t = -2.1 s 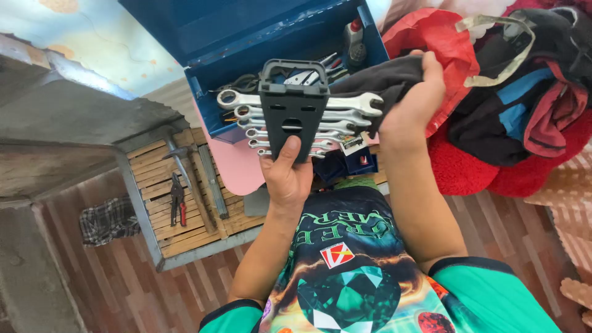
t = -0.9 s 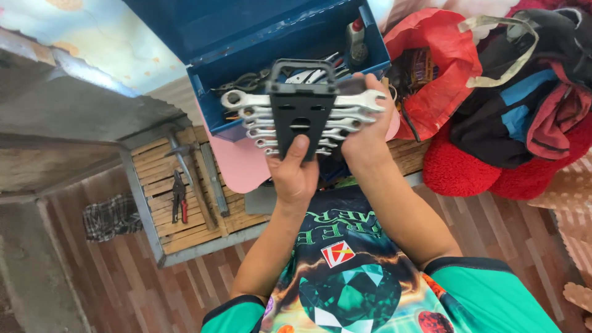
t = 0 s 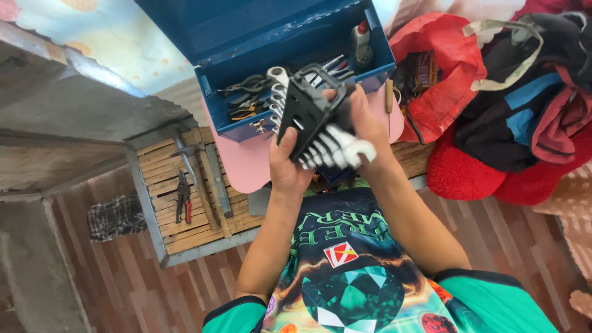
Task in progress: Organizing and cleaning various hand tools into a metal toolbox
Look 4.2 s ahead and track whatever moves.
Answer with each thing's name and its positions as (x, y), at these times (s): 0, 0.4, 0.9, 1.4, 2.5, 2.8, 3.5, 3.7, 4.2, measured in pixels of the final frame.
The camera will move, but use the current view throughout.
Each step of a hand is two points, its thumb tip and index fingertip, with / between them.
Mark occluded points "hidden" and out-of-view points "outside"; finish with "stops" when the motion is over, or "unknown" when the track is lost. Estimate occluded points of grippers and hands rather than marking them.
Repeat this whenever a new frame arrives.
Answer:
wrench set in black holder with orange label: (310, 118) (314, 136) (315, 141) (308, 161) (322, 122) (312, 122) (288, 111) (257, 101) (307, 84)
dark gray cloth: (344, 111) (355, 140) (346, 142) (347, 149) (371, 109) (321, 118) (341, 170) (352, 153) (349, 83)
left hand: (290, 130)/(301, 113) (294, 142)/(309, 122) (295, 140)/(304, 120) (294, 139)/(323, 148) (321, 158)/(299, 114) (314, 160)/(290, 118) (291, 139)/(282, 111) (267, 121)/(253, 102) (311, 95)/(309, 89)
right hand: (360, 92)/(336, 87) (331, 107)/(343, 95) (327, 179)/(316, 119) (327, 173)/(334, 94) (359, 119)/(374, 99) (323, 136)/(317, 122) (326, 130)/(324, 129) (338, 117)/(334, 118) (346, 55)/(343, 59)

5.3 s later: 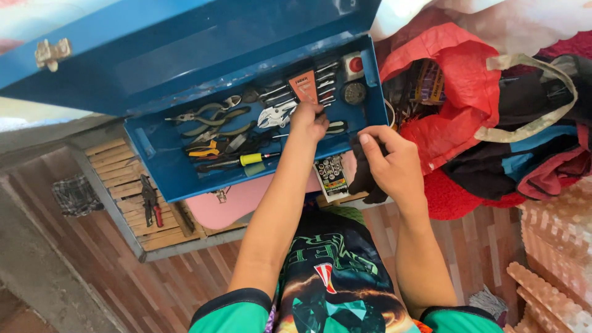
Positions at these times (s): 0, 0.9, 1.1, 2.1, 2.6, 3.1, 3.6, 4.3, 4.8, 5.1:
wrench set in black holder with orange label: (304, 89) (300, 98) (305, 101) (306, 92) (307, 90) (308, 77) stops
dark gray cloth: (365, 171) (332, 166) (333, 165) (333, 169) (347, 193) (379, 234) (347, 240) (271, 238) (248, 246) (249, 246)
Nano Energizer sachet: (332, 176) (332, 176) (332, 176) (332, 176) (332, 176) (332, 176) (330, 181) (320, 154) stops
left hand: (320, 105)/(317, 99) (289, 95)/(281, 82) (297, 97)/(275, 80) (289, 84)/(279, 78) (320, 119)/(312, 113) (312, 128)/(312, 113) (326, 210)/(320, 197) (266, 227)/(267, 223) (238, 241)/(239, 237) (240, 237)/(236, 233)
right hand: (364, 137)/(363, 133) (323, 134)/(323, 130) (324, 134)/(325, 130) (326, 138)/(326, 134) (340, 160)/(339, 158) (371, 201)/(366, 191) (341, 210)/(353, 193) (258, 236)/(263, 223) (240, 242)/(242, 234) (232, 243)/(240, 240)

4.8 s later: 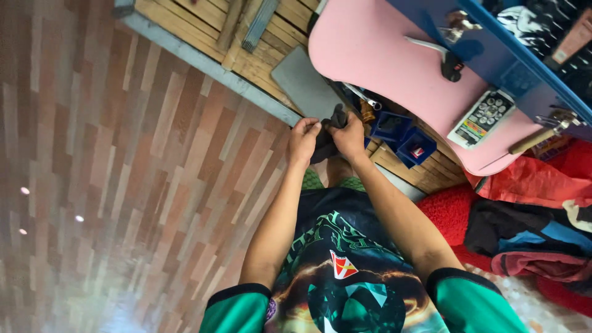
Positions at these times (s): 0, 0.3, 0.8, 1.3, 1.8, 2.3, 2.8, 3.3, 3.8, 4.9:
dark gray cloth: (327, 137) (330, 138) (391, 156) (458, 168) (463, 150) (482, 182) (487, 169) (498, 154) outside outside
Nano Energizer sachet: (482, 118) (482, 118) (482, 118) (482, 118) (482, 118) (500, 115) (478, 125) (493, 106) (543, 127) (568, 220)
silver brake lever with black mount: (442, 57) (442, 57) (442, 57) (471, 63) (466, 87) (498, 113) stops
left hand: (319, 124)/(318, 120) (320, 121)/(318, 113) (385, 134)/(391, 125) (446, 85)/(474, 44) (445, 83)/(452, 74) (510, 135)/(513, 118) (508, 141)/(496, 126) (524, 127)/(540, 104) (588, 166)/outside outside
right hand: (328, 126)/(337, 120) (329, 119)/(333, 124) (421, 136)/(410, 140) (481, 166)/(488, 161) (470, 154)/(483, 148) (513, 174)/(506, 175) (513, 159)/(519, 148) (521, 142)/(533, 128) outside outside

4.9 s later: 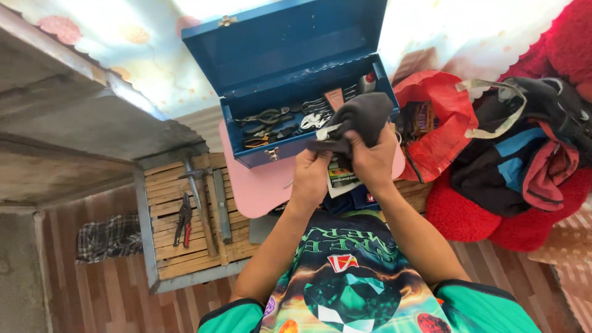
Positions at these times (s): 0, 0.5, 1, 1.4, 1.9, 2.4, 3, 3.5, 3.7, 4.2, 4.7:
dark gray cloth: (359, 120) (374, 115) (372, 120) (381, 124) (375, 122) (392, 127) (378, 128) (373, 130) (378, 131) (366, 132) (355, 137)
Nano Energizer sachet: (339, 169) (336, 167) (352, 180) (324, 149) (341, 146) (365, 124) (304, 131) (325, 143) (317, 141) (318, 144) (331, 165)
left hand: (327, 148)/(335, 147) (328, 150)/(336, 145) (347, 157)/(342, 166) (301, 134)/(314, 145) (296, 128)/(320, 126) (313, 141)/(324, 119) (276, 127)/(292, 105) (324, 144)/(321, 125) (308, 140)/(307, 123) (287, 137)/(310, 120) (331, 165)/(340, 161)
right hand: (347, 130)/(355, 120) (368, 144)/(369, 110) (357, 128)/(364, 116) (379, 134)/(381, 110) (352, 134)/(371, 114) (378, 139)/(396, 113) (358, 143)/(368, 124) (351, 137)/(361, 122) (362, 133)/(385, 112) (353, 143)/(359, 126) (335, 150)/(347, 124)

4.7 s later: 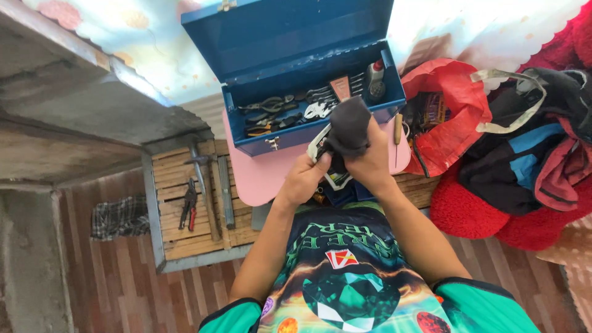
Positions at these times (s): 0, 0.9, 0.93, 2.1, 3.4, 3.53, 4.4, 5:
dark gray cloth: (349, 130) (365, 131) (363, 132) (377, 130) (356, 185) (356, 185) (355, 191) (365, 181)
left hand: (326, 158)/(336, 154) (322, 147)/(325, 147) (322, 147)/(325, 146) (300, 138)/(307, 139) (317, 149)/(325, 153) (317, 149)/(325, 152) (328, 165)/(331, 157) (318, 154)/(326, 151)
right hand: (329, 142)/(341, 116) (349, 151)/(364, 119) (347, 153)/(360, 122) (375, 135)/(390, 94) (348, 157)/(342, 162) (349, 157)/(342, 162) (352, 164)/(343, 159) (359, 162)/(351, 145)

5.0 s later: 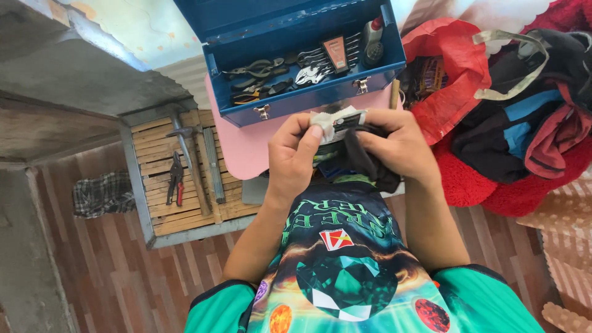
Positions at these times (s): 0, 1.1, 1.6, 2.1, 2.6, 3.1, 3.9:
dark gray cloth: (365, 157) (362, 157) (359, 155) (363, 167) (357, 167) (350, 166) (359, 168)
Nano Energizer sachet: (336, 128) (334, 129) (335, 120) (307, 102) (333, 94) (328, 118) (330, 129)
left hand: (315, 128)/(324, 125) (323, 130)/(323, 126) (317, 124)/(322, 120) (306, 113)/(306, 102) (326, 134)/(325, 112) (320, 133)/(319, 121) (323, 131)/(322, 125)
right hand: (360, 136)/(351, 117) (355, 134)/(352, 126) (351, 130)/(347, 124) (343, 138)/(342, 118) (340, 133)/(333, 119) (339, 136)/(331, 120) (342, 135)/(339, 132)

